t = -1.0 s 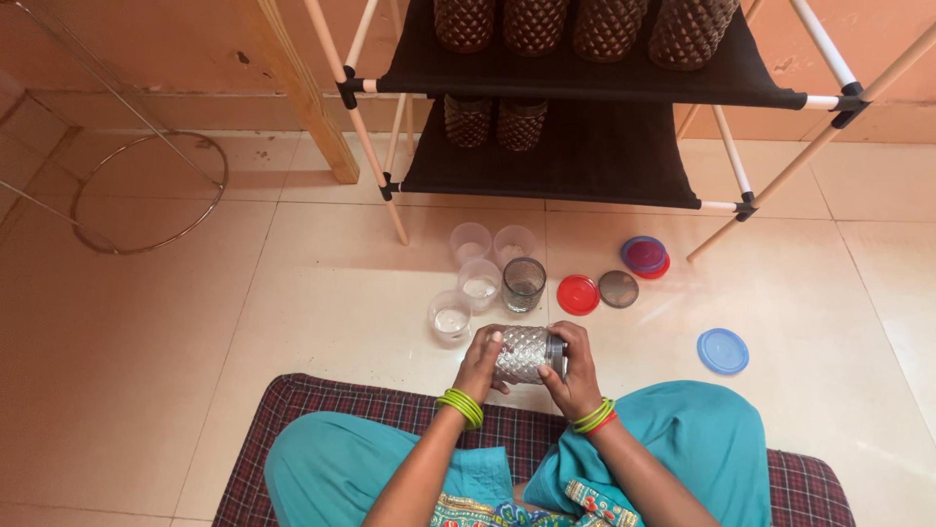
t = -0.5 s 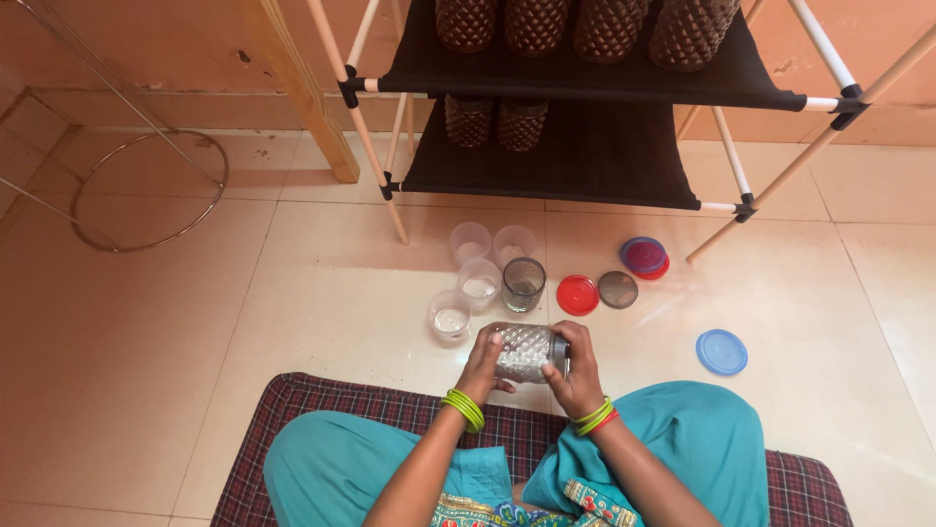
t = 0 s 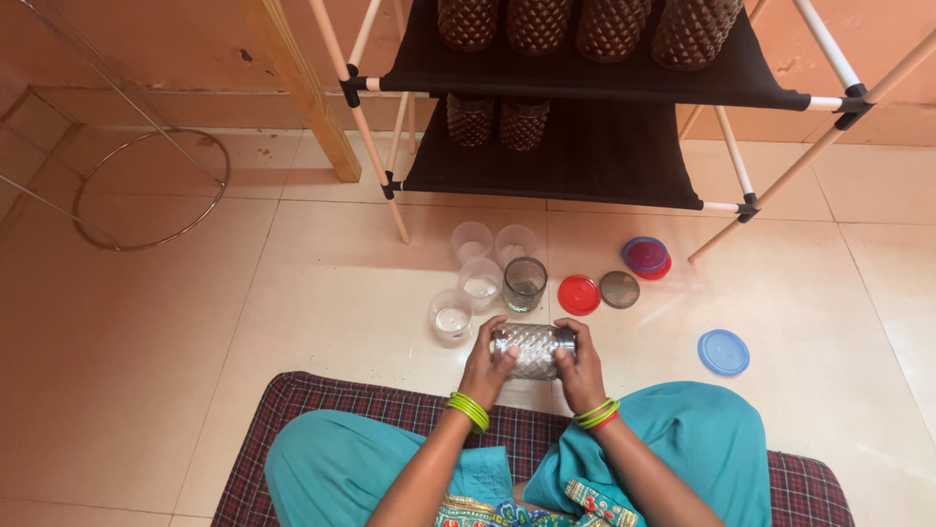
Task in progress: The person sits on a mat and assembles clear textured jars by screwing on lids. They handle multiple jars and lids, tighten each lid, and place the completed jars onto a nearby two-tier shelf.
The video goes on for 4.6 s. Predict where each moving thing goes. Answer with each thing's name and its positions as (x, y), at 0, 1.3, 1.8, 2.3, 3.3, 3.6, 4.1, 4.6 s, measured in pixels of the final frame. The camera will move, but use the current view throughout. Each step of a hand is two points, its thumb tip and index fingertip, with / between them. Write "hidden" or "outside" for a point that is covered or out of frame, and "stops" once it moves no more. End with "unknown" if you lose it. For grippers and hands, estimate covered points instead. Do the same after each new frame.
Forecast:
left hand: (518, 348)/(503, 316) (506, 341)/(501, 321) (504, 339)/(501, 317) (504, 337)/(505, 317) (527, 367)/(507, 317) (535, 375)/(509, 318) (534, 376)/(514, 313) (521, 355)/(503, 296)
right hand: (560, 344)/(557, 323) (549, 359)/(555, 327) (543, 365)/(556, 329) (545, 371)/(560, 331) (573, 350)/(570, 321) (572, 330)/(553, 324) (576, 326)/(561, 318) (564, 334)/(568, 308)

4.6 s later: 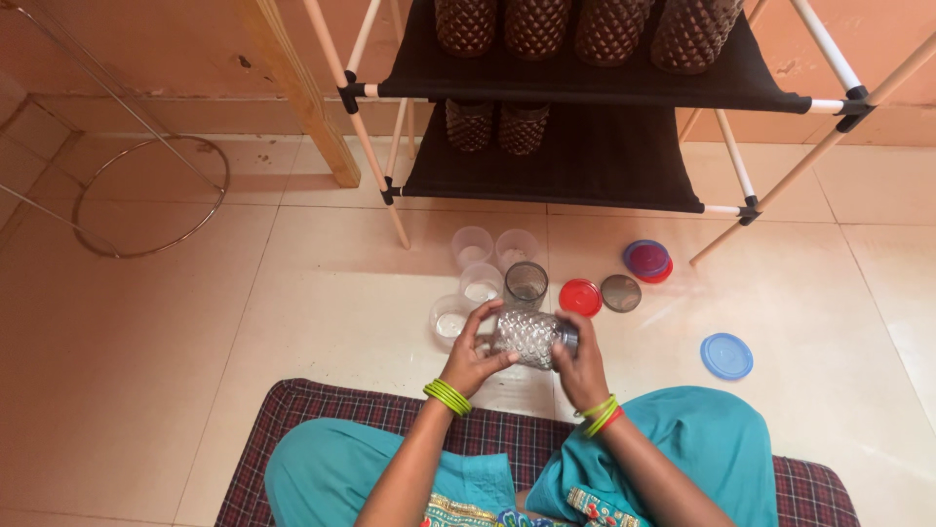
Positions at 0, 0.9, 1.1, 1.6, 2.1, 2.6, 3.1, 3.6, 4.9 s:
clear textured jar with lid: (532, 338) (534, 289) (523, 296) (521, 296) (532, 301) (529, 311) (528, 317) (522, 315) (521, 313)
left hand: (518, 359)/(500, 300) (533, 330)/(506, 259) (498, 290)/(502, 264) (480, 304)/(489, 263) (524, 340)/(491, 275) (524, 351)/(498, 290) (530, 360)/(505, 299) (523, 354)/(490, 287) (517, 352)/(489, 282)
right hand: (561, 337)/(565, 312) (575, 262)/(560, 257) (539, 322)/(555, 275) (548, 309)/(558, 267) (567, 282)/(558, 264) (564, 276)/(543, 278) (565, 277)/(540, 283) (558, 292)/(545, 279) (554, 302)/(550, 277)

